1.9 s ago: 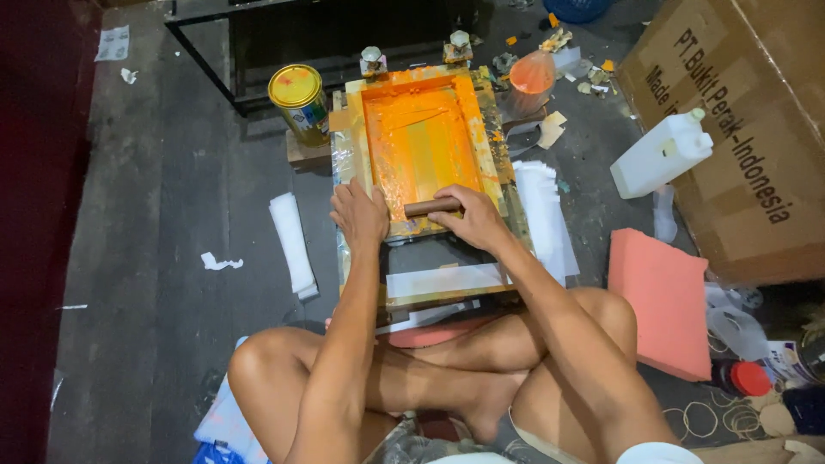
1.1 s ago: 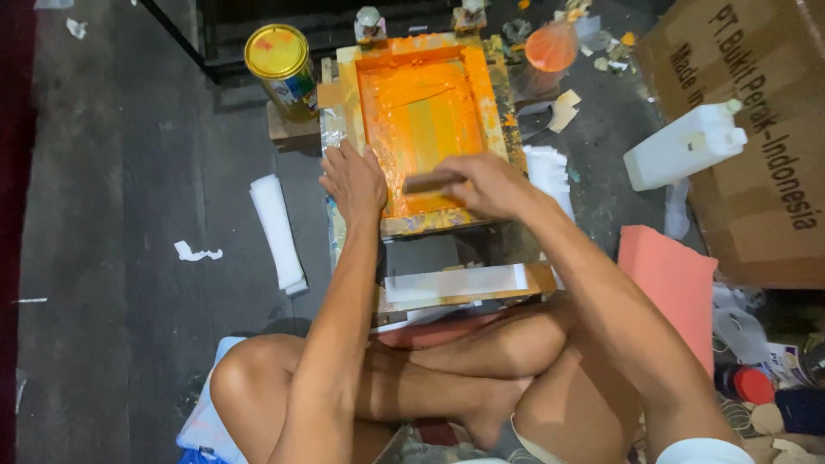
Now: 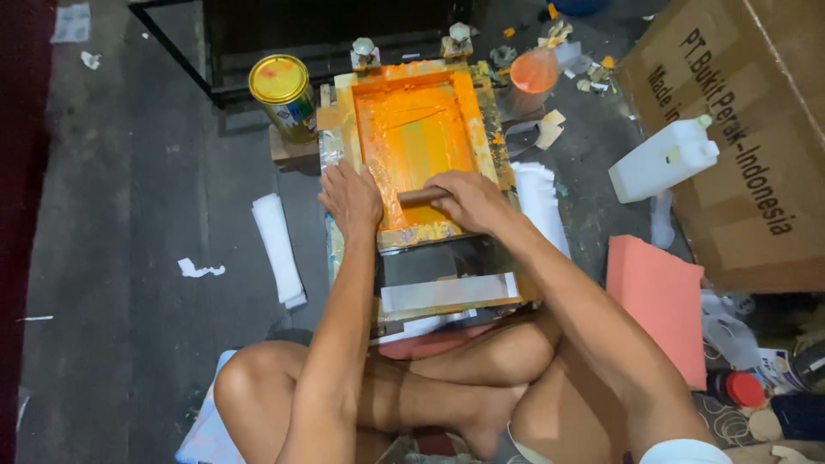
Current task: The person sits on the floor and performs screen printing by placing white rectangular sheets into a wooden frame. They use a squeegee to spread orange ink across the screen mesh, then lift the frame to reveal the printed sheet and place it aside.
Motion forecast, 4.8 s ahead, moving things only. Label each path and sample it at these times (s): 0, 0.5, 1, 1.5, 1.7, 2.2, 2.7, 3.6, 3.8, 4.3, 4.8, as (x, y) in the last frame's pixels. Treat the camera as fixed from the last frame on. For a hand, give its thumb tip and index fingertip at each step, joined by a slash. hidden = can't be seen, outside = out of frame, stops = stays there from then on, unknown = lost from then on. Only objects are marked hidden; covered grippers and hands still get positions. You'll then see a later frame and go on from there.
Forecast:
wooden squeegee: (424, 196) (439, 229) (436, 229) (432, 224) (428, 198) (402, 124) (417, 180) (433, 223) (433, 223) (431, 223) (422, 198)
left hand: (364, 167)/(345, 164) (367, 191)/(349, 188) (366, 192)/(348, 189) (365, 184)/(350, 186) (361, 174)/(348, 173) (359, 165)/(347, 164) (363, 167)/(346, 167) (366, 190)/(349, 188) (365, 190)/(349, 189) (366, 189)/(349, 186) (364, 178)/(350, 182)
right hand: (436, 200)/(428, 193) (435, 228)/(435, 211) (433, 228)/(438, 212) (446, 223)/(433, 203) (447, 203)/(429, 194) (422, 135)/(410, 124) (431, 190)/(420, 177) (438, 221)/(434, 217) (438, 219)/(433, 217) (439, 221)/(430, 215) (436, 204)/(430, 200)

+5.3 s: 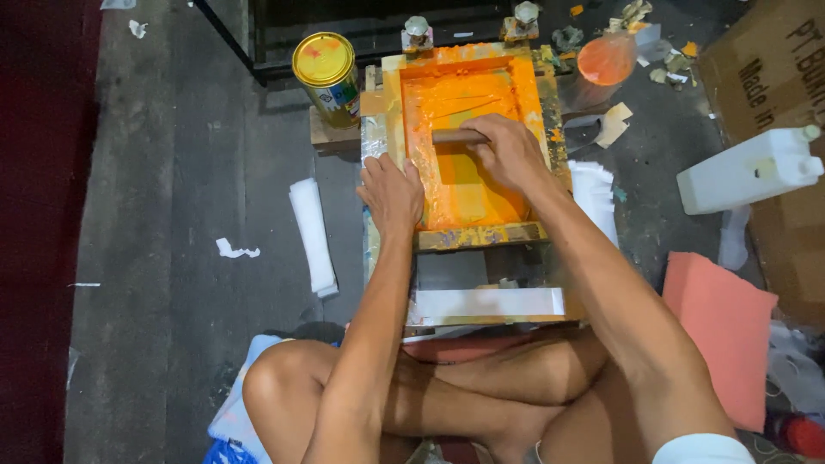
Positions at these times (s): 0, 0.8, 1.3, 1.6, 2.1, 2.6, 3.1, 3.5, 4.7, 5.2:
wooden squeegee: (460, 138) (474, 222) (481, 215) (541, 178) (544, 185) stops
wooden screen frame with orange ink: (465, 144) (465, 144) (465, 144) (465, 144) (461, 146) (470, 117) (472, 108) (470, 108) (470, 150) (470, 150)
white rectangular sheet: hidden hidden hidden hidden hidden (477, 232) (474, 222) (470, 242) (288, 212) (311, 238)
left hand: (407, 162)/(392, 163) (413, 196)/(393, 191) (413, 223)/(395, 217) (416, 239)/(395, 225) (422, 260)/(395, 224) (412, 213)/(384, 181) (408, 198)/(374, 169) (406, 196)/(373, 168) (295, 227)/(295, 230) (304, 230)/(303, 229)
right hand: (476, 144)/(460, 131) (488, 234)/(475, 227) (491, 235)/(487, 229) (535, 202)/(547, 210) (543, 261)/(549, 245) (499, 314)/(503, 292) (484, 282)/(477, 253) (494, 287)/(492, 291) (315, 270)/(308, 259) (314, 279)/(306, 273)

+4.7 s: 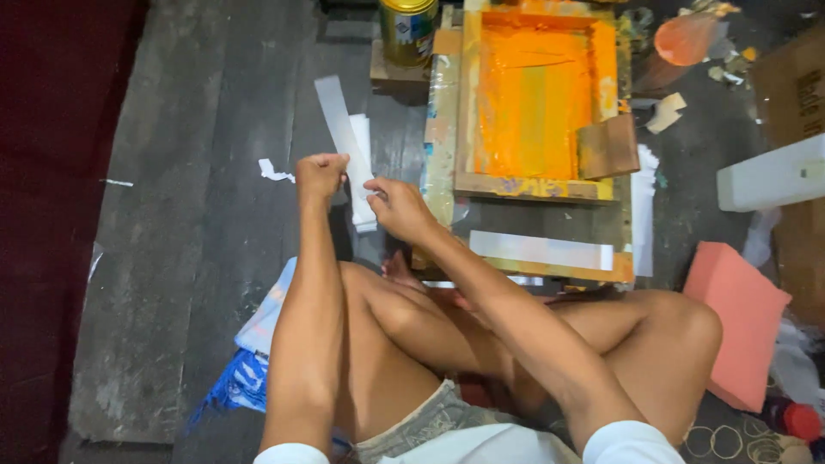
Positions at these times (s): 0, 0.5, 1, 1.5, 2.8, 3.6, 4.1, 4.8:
white rectangular sheet: (346, 139) (357, 173) stops
white rectangular sheet: (540, 250) (540, 250) (540, 250) (540, 250) (557, 245) (585, 236) (585, 246) (535, 236)
left hand: (346, 158)/(345, 161) (348, 166)/(347, 164) (355, 184)/(352, 183) (394, 153)/(395, 153) (530, 231)/(531, 233) (499, 231)/(497, 226) (521, 225)/(526, 221) (495, 229)/(489, 217)
right hand: (371, 197)/(364, 186) (363, 210)/(354, 203) (366, 220)/(361, 215) (442, 202)/(430, 195) (591, 243)/(589, 243) (619, 224)/(591, 242) (548, 244)/(532, 259) (606, 227)/(589, 219)

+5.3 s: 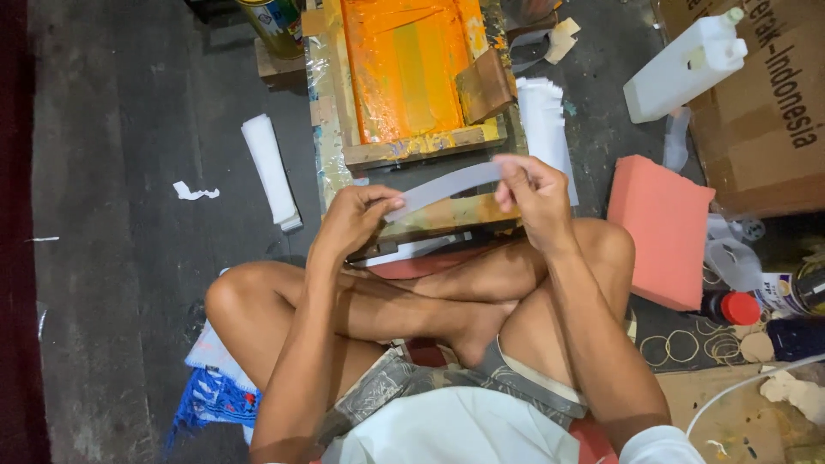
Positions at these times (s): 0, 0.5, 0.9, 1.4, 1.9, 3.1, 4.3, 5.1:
wooden squeegee: (483, 86) (483, 86) (483, 86) (483, 86) (483, 86) (483, 86) (483, 86) (408, 33)
wooden screen frame with orange ink: (414, 64) (414, 64) (414, 64) (414, 64) (414, 64) (408, 3) (413, 62) (412, 61)
white rectangular sheet: (447, 184) (438, 203) (440, 189) (452, 170) (436, 194) (423, 111) hidden hidden
left hand: (400, 205)/(407, 201) (426, 188)/(428, 157) (445, 194)/(441, 185) (399, 195)/(403, 191) (363, 165)/(339, 143) (325, 56)/(298, 34) (368, 147)/(347, 139) (373, 41)/(351, 4)
right hand: (506, 162)/(494, 160) (447, 207)/(441, 208) (459, 180)/(455, 172) (516, 146)/(510, 147) (478, 209)/(472, 204) (405, 182)/(418, 148) (504, 110)/(536, 80) (419, 44)/(414, 33)

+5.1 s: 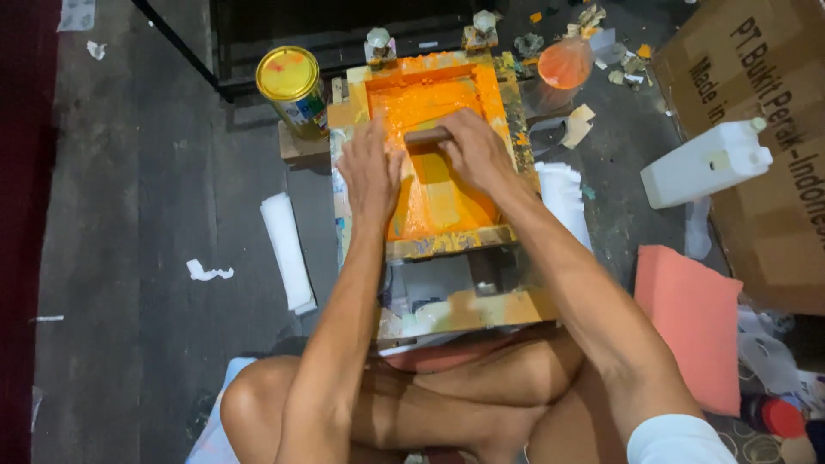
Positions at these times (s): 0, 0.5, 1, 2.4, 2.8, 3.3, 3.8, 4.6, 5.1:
wooden squeegee: (432, 137) (436, 173) (452, 234) (428, 128) (430, 147) (446, 221) (448, 226) (434, 163) (428, 145)
left hand: (398, 147)/(378, 114) (404, 183)/(414, 170) (424, 238)/(424, 225) (405, 149)/(399, 120) (399, 158)/(403, 146) (414, 226)/(415, 213) (425, 234)/(417, 222) (410, 182)/(398, 145) (399, 157)/(404, 139)
right hand: (442, 145)/(437, 136) (446, 183)/(442, 154) (458, 238)/(463, 206) (449, 139)/(455, 94) (454, 148)/(446, 141) (474, 224)/(465, 211) (467, 227)/(467, 208) (461, 172)/(462, 128) (453, 148)/(440, 136)

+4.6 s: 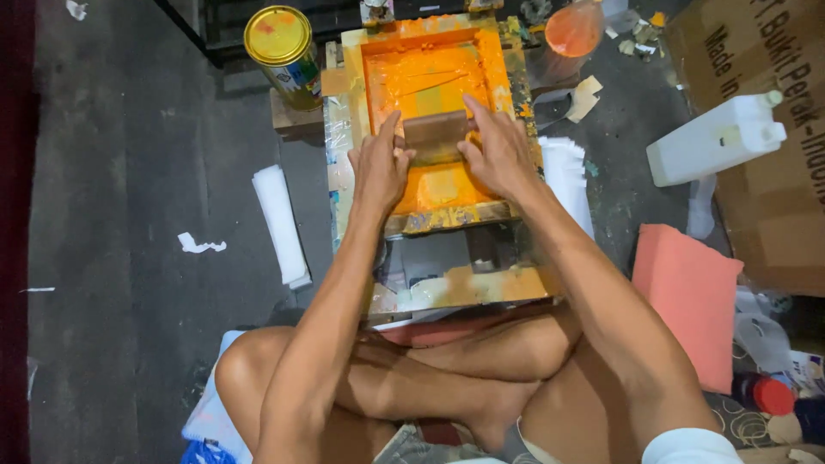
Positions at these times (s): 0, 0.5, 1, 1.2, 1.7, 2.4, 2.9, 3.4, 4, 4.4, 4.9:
wooden squeegee: (434, 134) (428, 117) (439, 179) (444, 196) (444, 189) (439, 164) (428, 108) (434, 163) (443, 194) (443, 195) (436, 167)
left hand: (409, 154)/(396, 115) (397, 128)/(403, 108) (409, 191)/(414, 172) (413, 209)/(417, 187) (420, 201)/(413, 188) (417, 183)/(409, 150) (394, 121)/(400, 108) (402, 178)/(407, 159) (411, 211)/(414, 196) (421, 210)/(414, 197) (418, 186)/(407, 158)
right hand: (462, 145)/(465, 97) (455, 119)/(441, 106) (473, 184)/(457, 171) (480, 202)/(464, 187) (470, 196)/(474, 173) (465, 177)/(470, 121) (459, 112)/(450, 95) (464, 168)/(458, 157) (472, 205)/(469, 187) (468, 204)/(466, 184) (459, 185)/(459, 135)

